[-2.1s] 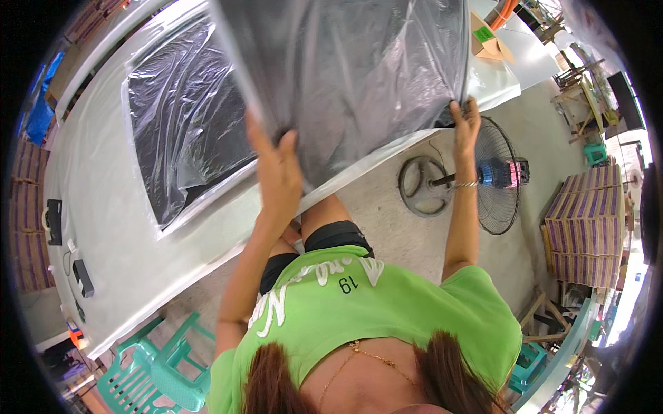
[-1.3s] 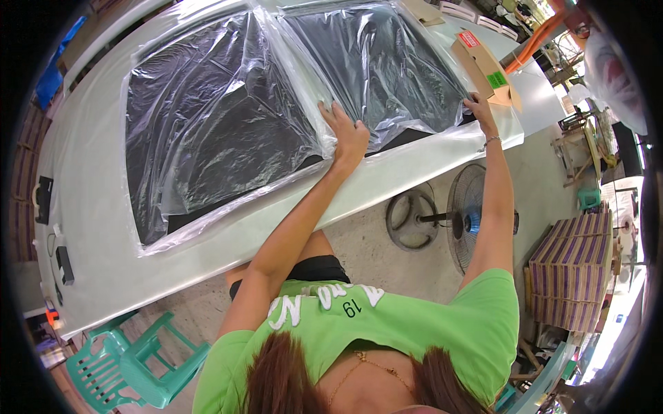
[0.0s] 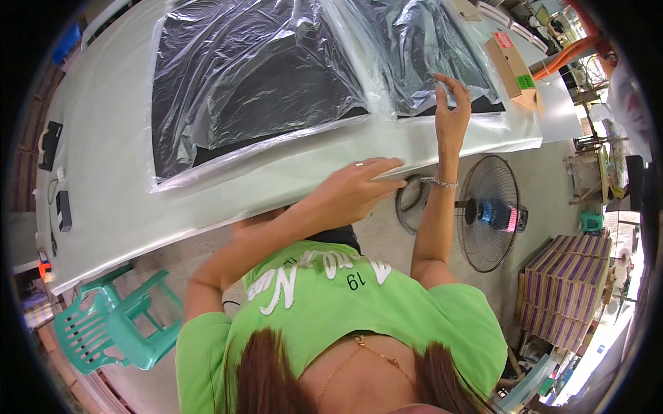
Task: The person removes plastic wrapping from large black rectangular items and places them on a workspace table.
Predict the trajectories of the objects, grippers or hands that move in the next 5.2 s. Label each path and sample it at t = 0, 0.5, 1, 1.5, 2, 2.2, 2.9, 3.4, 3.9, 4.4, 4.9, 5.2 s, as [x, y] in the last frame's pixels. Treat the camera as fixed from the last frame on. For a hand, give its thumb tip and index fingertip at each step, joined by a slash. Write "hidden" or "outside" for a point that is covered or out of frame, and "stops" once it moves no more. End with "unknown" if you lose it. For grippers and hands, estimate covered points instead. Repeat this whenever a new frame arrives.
black sheet in clear plastic: [254, 72] [254, 72] [254, 72] [254, 72] [254, 72] [254, 72] [254, 72] [254, 72] [254, 72] [248, 66] [250, 60] [250, 55]
left hand: [383, 196]/[402, 183] [287, 142]/[295, 129] [357, 120]/[361, 99] [356, 118]/[360, 103] [352, 117]/[352, 102] [349, 111]/[349, 97] [348, 117]/[351, 104] [350, 120]/[364, 106] [352, 115]/[363, 94] [353, 113]/[364, 90] [351, 110]/[366, 87] [347, 102]/[367, 83]
right hand: [438, 88]/[438, 77] [383, 123]/[380, 114] [378, 115]/[375, 104] [373, 123]/[371, 114] [377, 131]/[374, 125] [373, 134]/[369, 127] [370, 134]/[365, 128] [369, 133]/[364, 128] [374, 131]/[370, 126] [376, 117]/[372, 108] [378, 113]/[373, 105] [365, 111]/[363, 100]

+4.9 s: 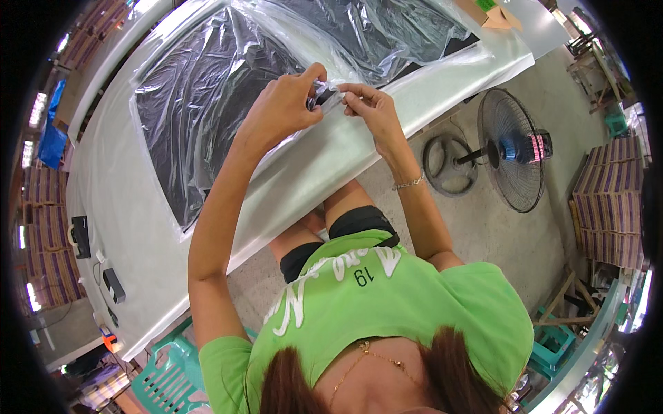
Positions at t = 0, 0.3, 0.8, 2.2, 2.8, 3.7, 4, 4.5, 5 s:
black sheet in clear plastic: [215, 103] [213, 99] [212, 103] [212, 106] [197, 90] [190, 101] [198, 108] [203, 111] [203, 112]
left hand: [316, 107]/[320, 79] [309, 101]/[319, 76] [319, 101]/[319, 81] [302, 103]/[304, 86] [289, 106]/[295, 92] [274, 105]/[279, 94] [277, 109]/[281, 91] [276, 113]/[281, 97] [279, 113]/[280, 101]
right hand: [345, 97]/[338, 92] [331, 101]/[325, 92] [325, 96]/[328, 77] [310, 100]/[313, 82] [294, 104]/[298, 88] [286, 108]/[291, 93] [290, 104]/[291, 89] [287, 111]/[288, 95] [288, 112]/[290, 96]

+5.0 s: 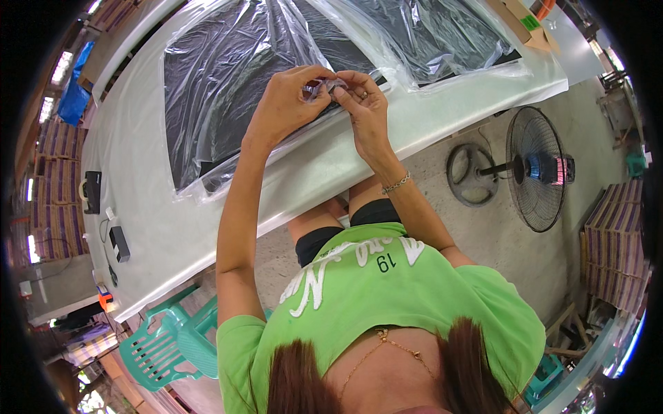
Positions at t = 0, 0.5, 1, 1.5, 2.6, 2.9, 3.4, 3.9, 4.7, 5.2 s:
black sheet in clear plastic: [246, 78] [240, 80] [236, 91] [238, 86] [204, 34] [203, 45] outside [425, 20] [430, 22] [430, 22]
left hand: [329, 89]/[331, 78] [298, 73]/[303, 67] [255, 58]/[262, 48] [172, 99]/[161, 85] [125, 130]/[110, 126] [174, 145]/[159, 141] [387, 48]/[348, 20] [421, 63]/[388, 51] [320, 133]/[311, 105] [293, 126]/[289, 122]
right hand: [337, 90]/[341, 75] [357, 69]/[341, 67] [307, 40]/[286, 51] [264, 50]/[264, 30] [327, 6]/outside [337, 27]/[338, 15] [501, 33]/[503, 27] [505, 43]/[507, 39] [401, 59]/[395, 51] [398, 82]/[394, 77]

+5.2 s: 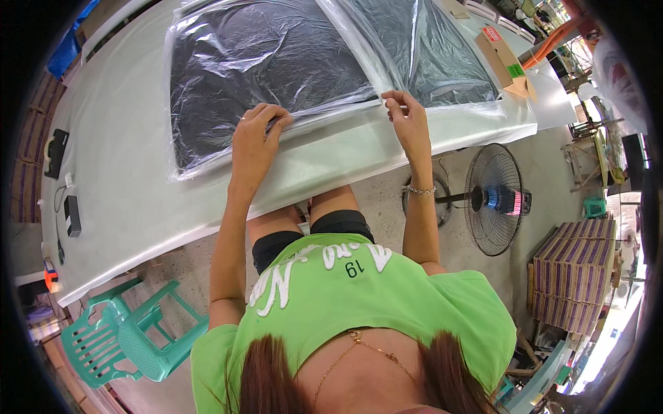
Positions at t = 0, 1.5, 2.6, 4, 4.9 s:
black sheet in clear plastic: [261, 67] [266, 53] [267, 67] [247, 4] outside
left hand: [287, 119]/[283, 115] [230, 81]/[228, 83] [247, 98]/[245, 99] [144, 153]/[131, 137] [228, 183]/[200, 170]
right hand: [389, 100]/[385, 95] [388, 107]/[382, 103] [403, 76]/[380, 70] [392, 93]/[394, 69] [406, 127]/[414, 112]

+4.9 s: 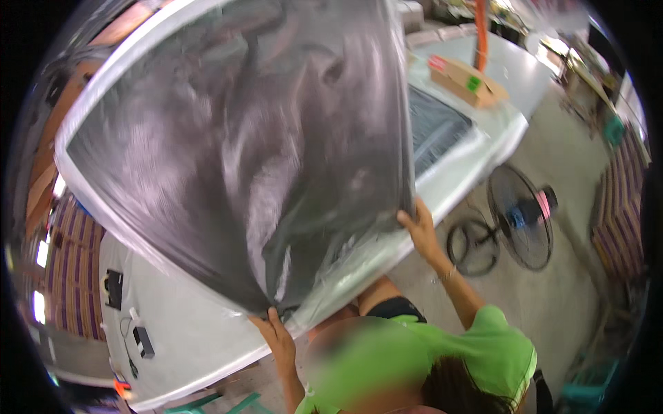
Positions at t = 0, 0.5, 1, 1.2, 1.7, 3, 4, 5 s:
black sheet in clear plastic: [259, 145] [394, 103] [386, 121] [390, 123] [376, 123] [366, 149] stops
left hand: [271, 312]/[247, 305] [375, 167]/[349, 154] [402, 171]/[366, 163] [421, 200]/[383, 165] [405, 193]/[374, 164] [325, 243]/[321, 237] [326, 246]/[331, 223] [268, 257]/[249, 237]
right hand: [398, 214]/[401, 196] [469, 125]/[473, 113] [460, 114]/[464, 107] [466, 116]/[469, 114] [453, 113]/[458, 110] [380, 206]/[375, 199] [393, 208]/[389, 203] [304, 173]/[299, 153]

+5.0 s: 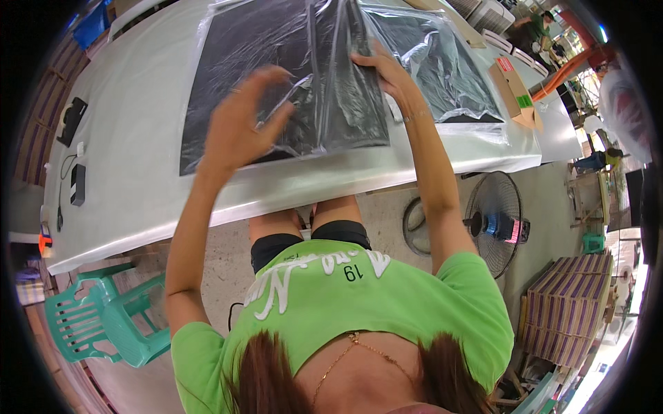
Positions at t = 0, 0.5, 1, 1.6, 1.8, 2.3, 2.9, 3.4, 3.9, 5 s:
black sheet in clear plastic: [290, 78] [301, 75] [290, 73] [304, 71] [289, 64] [438, 58] [432, 71] [442, 80] stops
left hand: [286, 103]/[278, 72] [123, 53]/[131, 43] unknown
right hand: [358, 55]/[359, 38] [437, 89]/[460, 58] [473, 66]/[479, 45] [389, 134]/[392, 117] [393, 135]/[399, 123] [500, 110]/[504, 106] [496, 114]/[502, 111] [458, 120]/[460, 110] [396, 134]/[399, 117] [404, 125]/[400, 111]

